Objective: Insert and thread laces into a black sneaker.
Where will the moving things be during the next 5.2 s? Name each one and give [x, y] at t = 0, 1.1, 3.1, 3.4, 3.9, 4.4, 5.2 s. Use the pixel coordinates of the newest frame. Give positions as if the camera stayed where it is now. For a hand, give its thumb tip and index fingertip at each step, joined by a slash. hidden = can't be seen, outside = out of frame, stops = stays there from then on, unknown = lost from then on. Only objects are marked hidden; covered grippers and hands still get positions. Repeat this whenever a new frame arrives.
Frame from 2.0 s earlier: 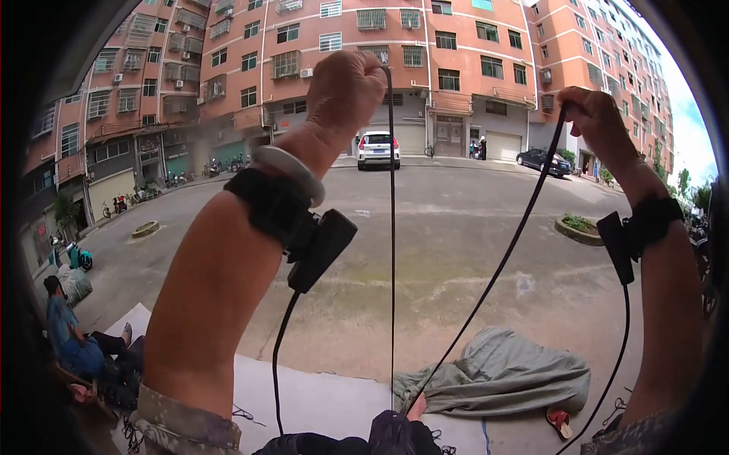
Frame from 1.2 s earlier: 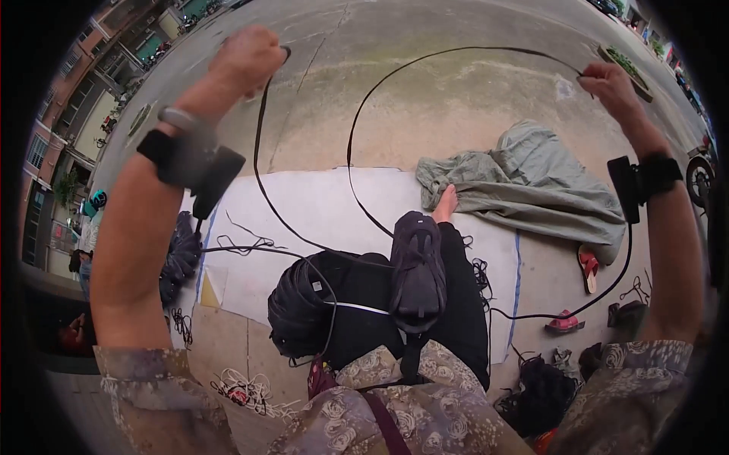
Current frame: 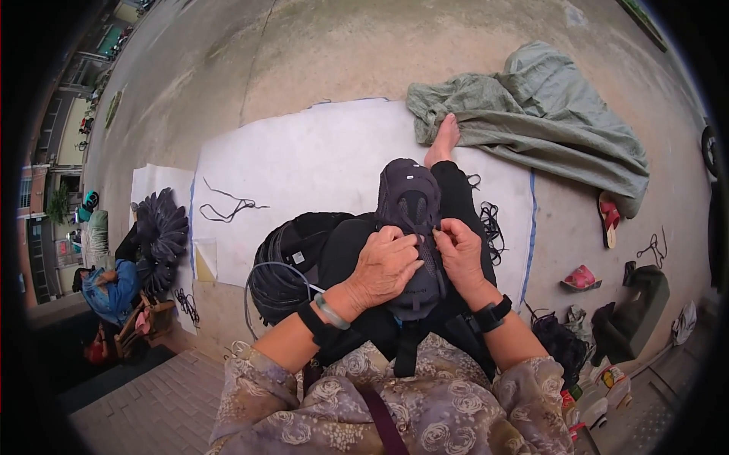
black sneaker upper: [410, 233] [408, 248] [400, 231] [398, 233] [396, 235] [395, 234] [386, 247]
black shoelace: [424, 235] [375, 231] [399, 227] [401, 228] [399, 228] [397, 231] [402, 237]
left hand: [415, 268]/[409, 262] [372, 234]/[380, 247] [389, 228]/[386, 237] [395, 227]/[391, 226] [398, 253]/[392, 227] [388, 254]/[382, 237] [384, 246]/[395, 227]
right hand: [436, 232]/[437, 230] [388, 185]/[380, 187] [409, 266]/[413, 233] [411, 263]/[413, 231] [416, 261]/[416, 231] [402, 250]/[409, 233] [408, 246]/[409, 233]

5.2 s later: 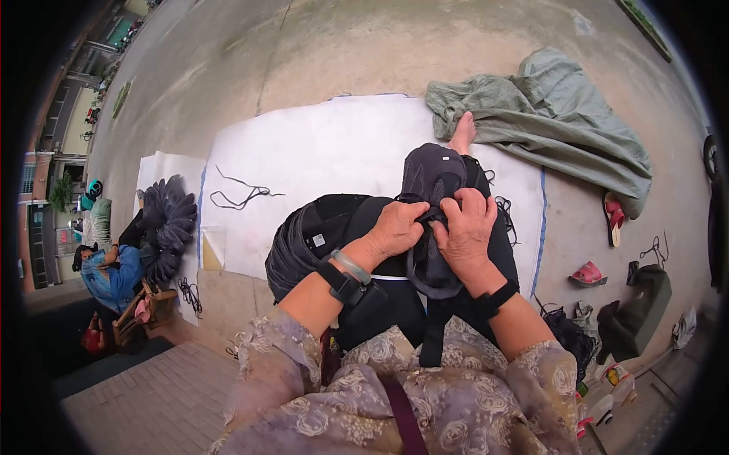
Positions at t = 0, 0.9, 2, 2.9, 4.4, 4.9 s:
black shoelace: [434, 215] [484, 252] [445, 222] [432, 216] [457, 218] [458, 223]
left hand: [416, 223]/[426, 206] [420, 233]/[412, 199] [416, 213]/[419, 205] [408, 215]/[404, 210] [448, 220]/[411, 167] [445, 222]/[420, 166]
right hand: [439, 223]/[443, 209] [547, 315]/[550, 314] [466, 239]/[468, 227] [460, 235]/[471, 235] [455, 240]/[460, 198] [466, 233]/[468, 217]

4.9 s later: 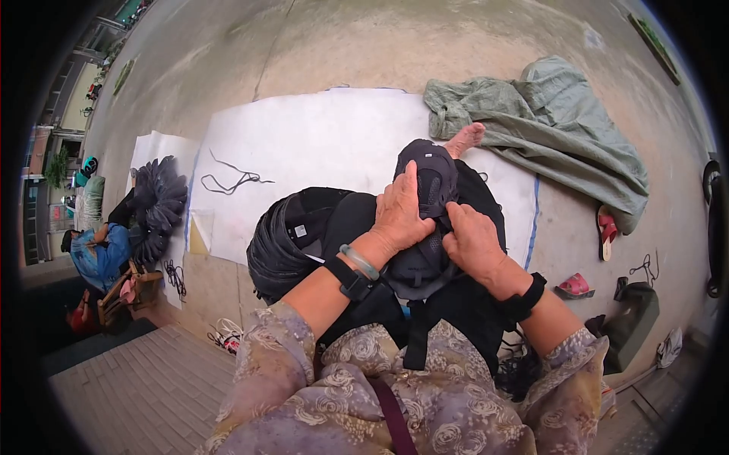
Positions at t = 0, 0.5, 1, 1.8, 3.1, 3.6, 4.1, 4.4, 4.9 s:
black sneaker upper: [426, 216] [422, 208] [425, 202] [427, 220] [427, 215] [435, 241] [435, 241] [435, 241] [418, 212]
black shoelace: [442, 223] [446, 213] [451, 213] [323, 235] [328, 239] [334, 245] [623, 258] [347, 180] [378, 198]
left hand: [429, 221]/[407, 162] [432, 219]/[432, 215] [439, 218]/[437, 214] [156, 296]/[161, 299] [103, 307]/[109, 311] [92, 320]/[102, 320] [221, 172]/[222, 158] [328, 178]/[329, 163] [359, 219]/[362, 202]
right hand: [450, 234]/[453, 217] [455, 228]/[453, 219] [449, 222]/[451, 192] [445, 210]/[443, 197] [465, 186]/[462, 186] [494, 289]/[486, 277] unknown

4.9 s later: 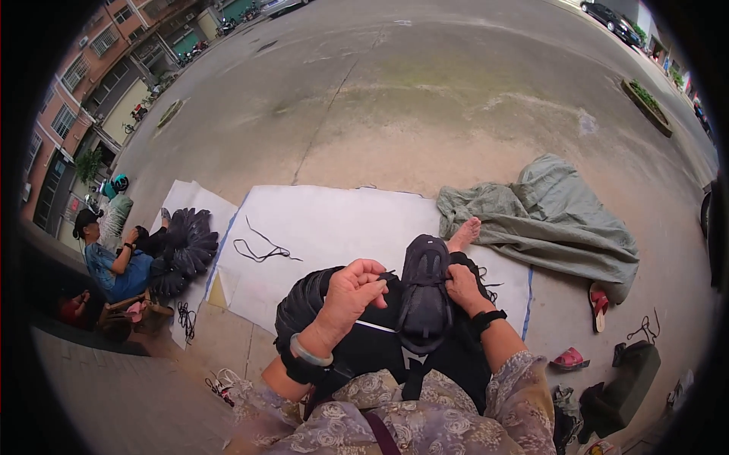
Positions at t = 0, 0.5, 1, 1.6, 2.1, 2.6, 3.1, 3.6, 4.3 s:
black shoelace: [396, 276] [485, 285] [566, 285] [460, 295] [444, 303] [444, 300] [510, 309] [538, 361] [426, 303]
left hand: [385, 281]/[388, 271] [416, 288]/[420, 279] unknown
right hand: [454, 281]/[452, 275] [609, 287]/[602, 277] unknown

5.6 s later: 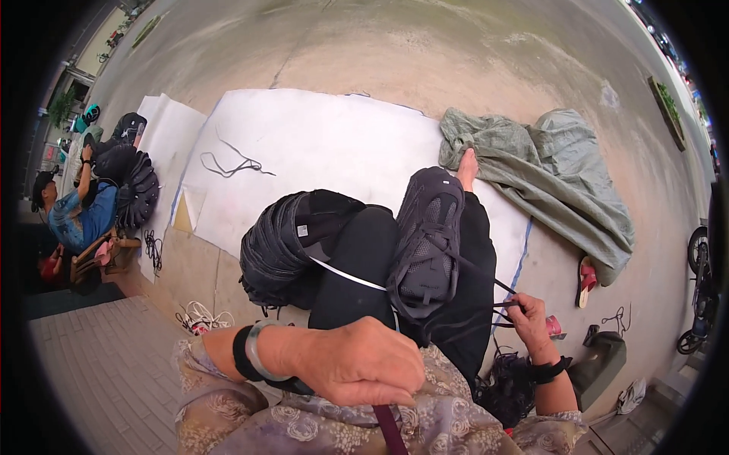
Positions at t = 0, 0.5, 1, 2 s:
black shoelace: [473, 270] [470, 287] [466, 268] [430, 244]
left hand: [413, 399]/[409, 392] [428, 259]/[425, 246] [425, 253]/[423, 245] [302, 224]/[312, 209]
right hand: [506, 305]/[507, 309] [498, 337]/[505, 333] [497, 296]/[503, 283] [496, 283]/[497, 277]

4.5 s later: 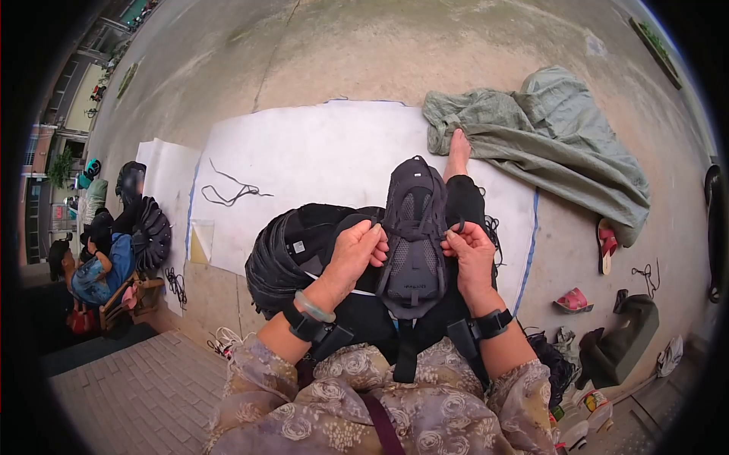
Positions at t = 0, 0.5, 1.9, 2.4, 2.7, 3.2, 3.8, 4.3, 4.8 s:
black shoelace: [413, 233] [413, 233] [415, 229] [408, 234] [409, 237] [399, 236] [396, 233] [476, 276] [419, 246]
left hand: [380, 226]/[387, 242] [382, 228]/[385, 239] [399, 228]/[384, 221] [400, 246]/[397, 232] [399, 254]/[396, 229] [386, 251]/[393, 230] [384, 245]/[393, 216] [392, 250]/[398, 217] [367, 198]/[364, 178]
right hand: [451, 230]/[453, 227] [446, 234]/[450, 231] [432, 248]/[433, 239] [414, 254]/[415, 244] [411, 253]/[411, 244] [401, 249]/[405, 239] [403, 249]/[406, 244] [557, 353]/[560, 354] [458, 279]/[461, 261]

